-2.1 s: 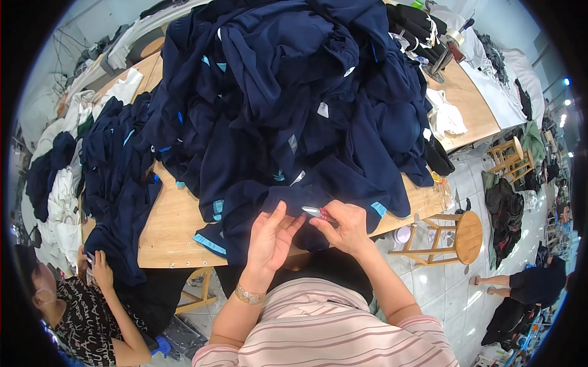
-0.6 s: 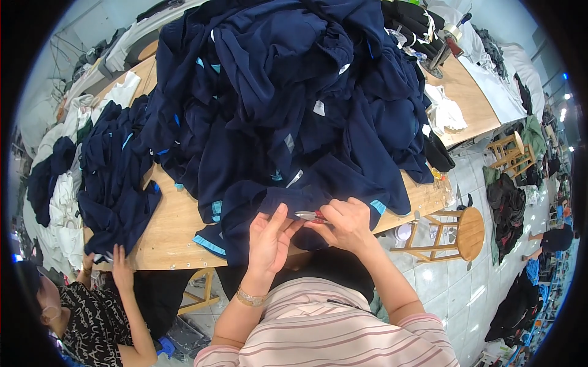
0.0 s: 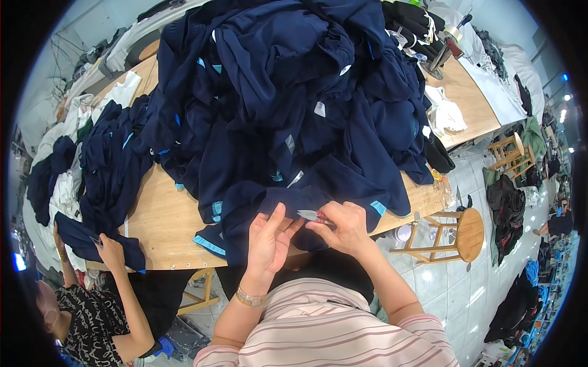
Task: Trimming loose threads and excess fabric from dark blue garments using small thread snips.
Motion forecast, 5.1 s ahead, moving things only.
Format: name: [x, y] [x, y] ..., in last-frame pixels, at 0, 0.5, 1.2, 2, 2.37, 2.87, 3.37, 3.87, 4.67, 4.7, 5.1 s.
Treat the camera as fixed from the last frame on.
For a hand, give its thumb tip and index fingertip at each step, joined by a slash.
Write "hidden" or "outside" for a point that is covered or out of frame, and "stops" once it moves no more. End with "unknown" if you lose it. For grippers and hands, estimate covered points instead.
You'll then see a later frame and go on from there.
red-handled thread snips: [314, 216] [312, 216] [319, 208] [313, 207] [305, 217] [308, 219] [312, 213] [326, 200] [342, 210] [329, 213] [344, 191]
navy garment with light blue trim: [285, 204] [285, 203] [286, 203] [283, 202] [282, 201] [282, 202] [283, 201] [282, 201] [278, 199] [278, 199] [272, 200]
left hand: [278, 204]/[287, 204] [279, 204]/[286, 203] [279, 204]/[286, 202] [270, 206]/[278, 198] [271, 206]/[278, 201] [272, 205]/[278, 203] [274, 206]/[277, 202] [265, 203]/[278, 200] [266, 203]/[274, 198] [266, 203]/[273, 198] [261, 206]/[267, 198]
right hand: [307, 226]/[325, 219] [305, 225]/[324, 218] [310, 217]/[324, 213] [303, 216]/[319, 212] [296, 226]/[317, 223] [299, 228]/[319, 223] [301, 223]/[321, 217] [303, 215]/[314, 200] [317, 210]/[318, 202] [306, 213]/[309, 201] [322, 186]/[329, 181]

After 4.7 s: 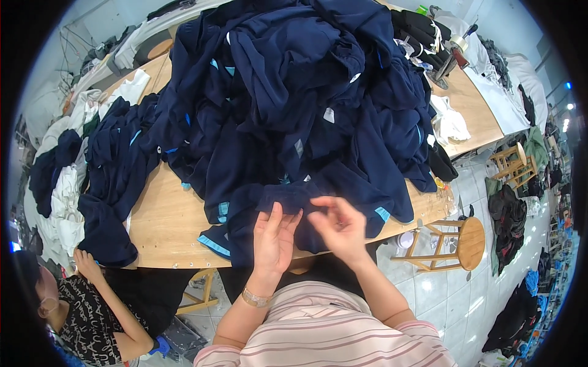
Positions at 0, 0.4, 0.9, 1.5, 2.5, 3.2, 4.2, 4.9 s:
red-handled thread snips: [336, 217] [352, 195] [294, 250] [333, 173] [321, 211] [304, 222] [306, 220] [288, 248]
left hand: [275, 205]/[282, 200] [270, 207]/[276, 199] [269, 208]/[275, 201] [272, 209]/[280, 202] [265, 207]/[273, 203] [271, 209]/[280, 204] [272, 207]/[279, 207] [258, 205]/[274, 207]
right hand: [314, 216]/[317, 204] [331, 190]/[338, 185] [286, 250]/[287, 242] [318, 178]/[323, 193] [314, 221]/[325, 219] [296, 229]/[316, 225] [298, 229]/[317, 222] [287, 238]/[283, 224]

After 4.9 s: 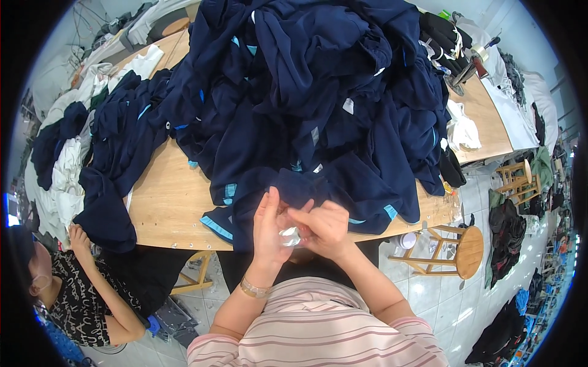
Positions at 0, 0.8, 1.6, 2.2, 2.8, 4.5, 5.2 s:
red-handled thread snips: [296, 236] [301, 253] [315, 202] [315, 203] [326, 212] [320, 201] [315, 200]
left hand: [269, 190]/[285, 193] [274, 192]/[290, 199] [273, 193]/[289, 194] [275, 194]/[291, 193] [282, 199]/[294, 196] [277, 197]/[295, 199] [283, 196]/[295, 203]
right hand: [295, 225]/[294, 210] [298, 243]/[300, 229] [303, 209]/[326, 206] [302, 210]/[326, 207] [313, 202]/[315, 189] [308, 210]/[327, 202] [305, 211]/[326, 202]

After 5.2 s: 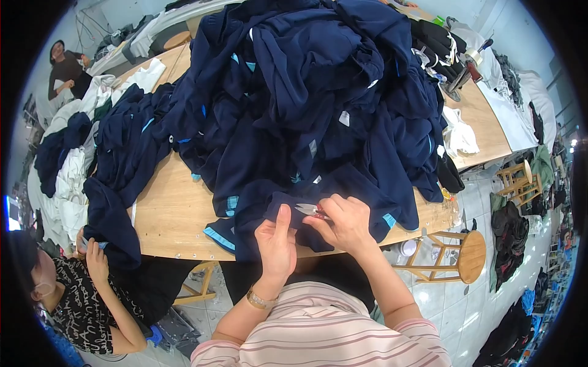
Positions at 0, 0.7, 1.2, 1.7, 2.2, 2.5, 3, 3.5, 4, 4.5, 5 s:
red-handled thread snips: [313, 211] [317, 223] [314, 212] [311, 214] [311, 213] [311, 213] [323, 213] [324, 212] [313, 208] [327, 231] [308, 215]
left hand: [282, 208]/[293, 214] [282, 206]/[293, 210] [273, 204]/[287, 204] [275, 207]/[287, 204] [273, 206]/[289, 206] [276, 209]/[291, 208] [280, 209]/[293, 205] [279, 207]/[292, 203] [280, 222]/[290, 222] [298, 215]/[295, 208] [270, 211]/[288, 209]
right hand: [303, 221]/[324, 212] [306, 217]/[311, 209] [304, 220]/[320, 215] [300, 221]/[319, 216] [301, 221]/[320, 216] [301, 221]/[321, 215] [303, 217]/[318, 205] [307, 225]/[322, 215] [302, 212]/[310, 213] [313, 241]/[312, 238] [301, 226]/[320, 216]

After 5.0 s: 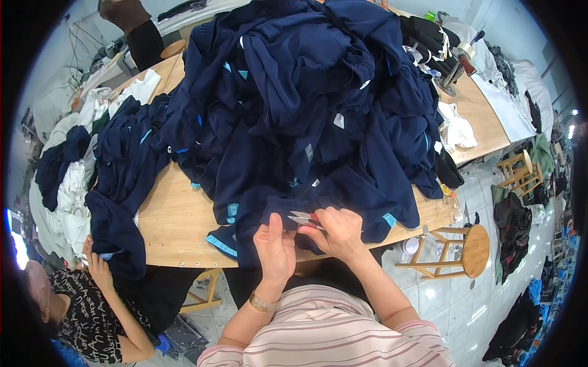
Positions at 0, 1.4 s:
navy garment with light blue trim: [288, 210] [272, 220]
left hand: [269, 217]/[287, 214] [298, 217]/[307, 227]
right hand: [300, 230]/[319, 219] [308, 214]/[311, 205]

